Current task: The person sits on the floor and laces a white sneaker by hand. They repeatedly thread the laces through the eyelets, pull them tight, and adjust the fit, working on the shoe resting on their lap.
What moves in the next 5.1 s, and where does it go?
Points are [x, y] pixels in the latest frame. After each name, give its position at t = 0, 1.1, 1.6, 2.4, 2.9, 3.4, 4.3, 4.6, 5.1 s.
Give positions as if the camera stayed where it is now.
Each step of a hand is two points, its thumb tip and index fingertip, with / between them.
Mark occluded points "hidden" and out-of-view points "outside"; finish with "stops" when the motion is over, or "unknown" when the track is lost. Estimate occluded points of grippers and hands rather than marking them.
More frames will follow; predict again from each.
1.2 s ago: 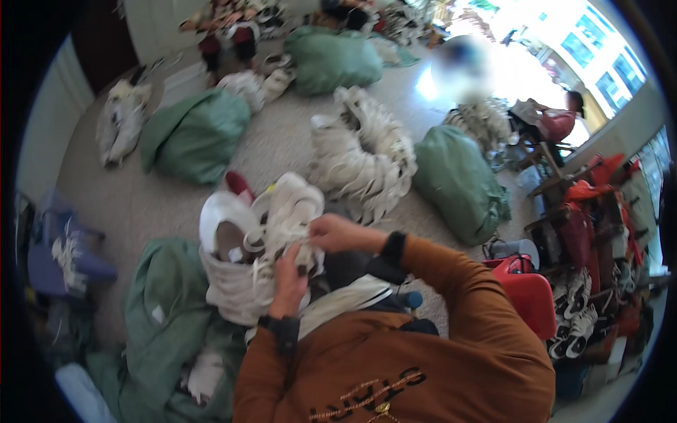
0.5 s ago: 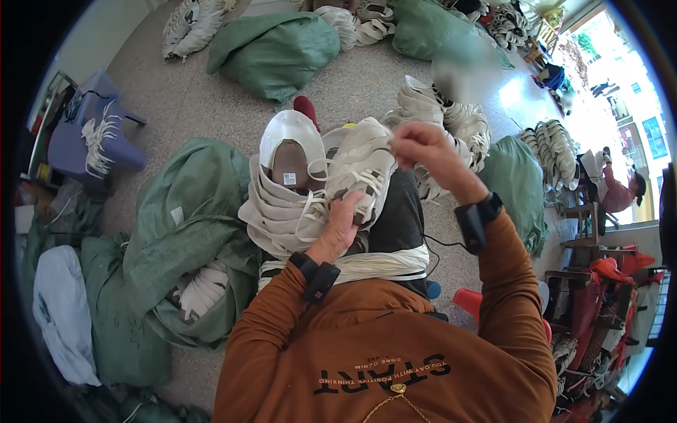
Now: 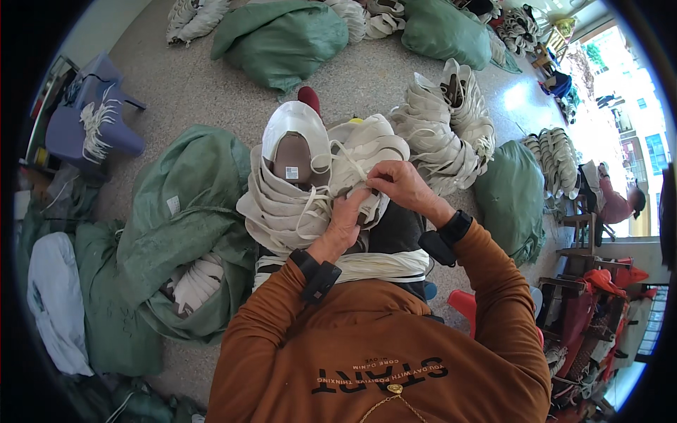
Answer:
white shoelace: [358, 172] [367, 181] [399, 205] [376, 189] [373, 179] [414, 197] [372, 178] stops
left hand: [367, 190]/[368, 182] [365, 188]/[372, 184] [361, 188]/[367, 184] [358, 191]/[366, 187] [353, 219]/[359, 210] [351, 232]/[344, 211] [358, 196]/[361, 193] [354, 190]/[363, 187] [358, 196]/[366, 190]
right hand: [372, 183]/[372, 180] [380, 198]/[387, 198] [467, 245]/[472, 249] [393, 206]/[394, 214] [383, 194]/[379, 207] [509, 210]/[502, 212] [380, 190]/[377, 195] stops

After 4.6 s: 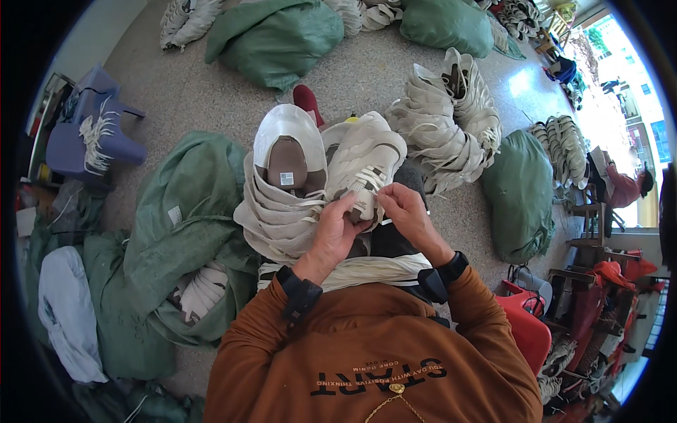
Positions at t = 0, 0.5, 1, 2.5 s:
right hand: [379, 196]/[379, 200] [375, 195]/[377, 202] [380, 192]/[379, 185] [381, 214]/[385, 220]

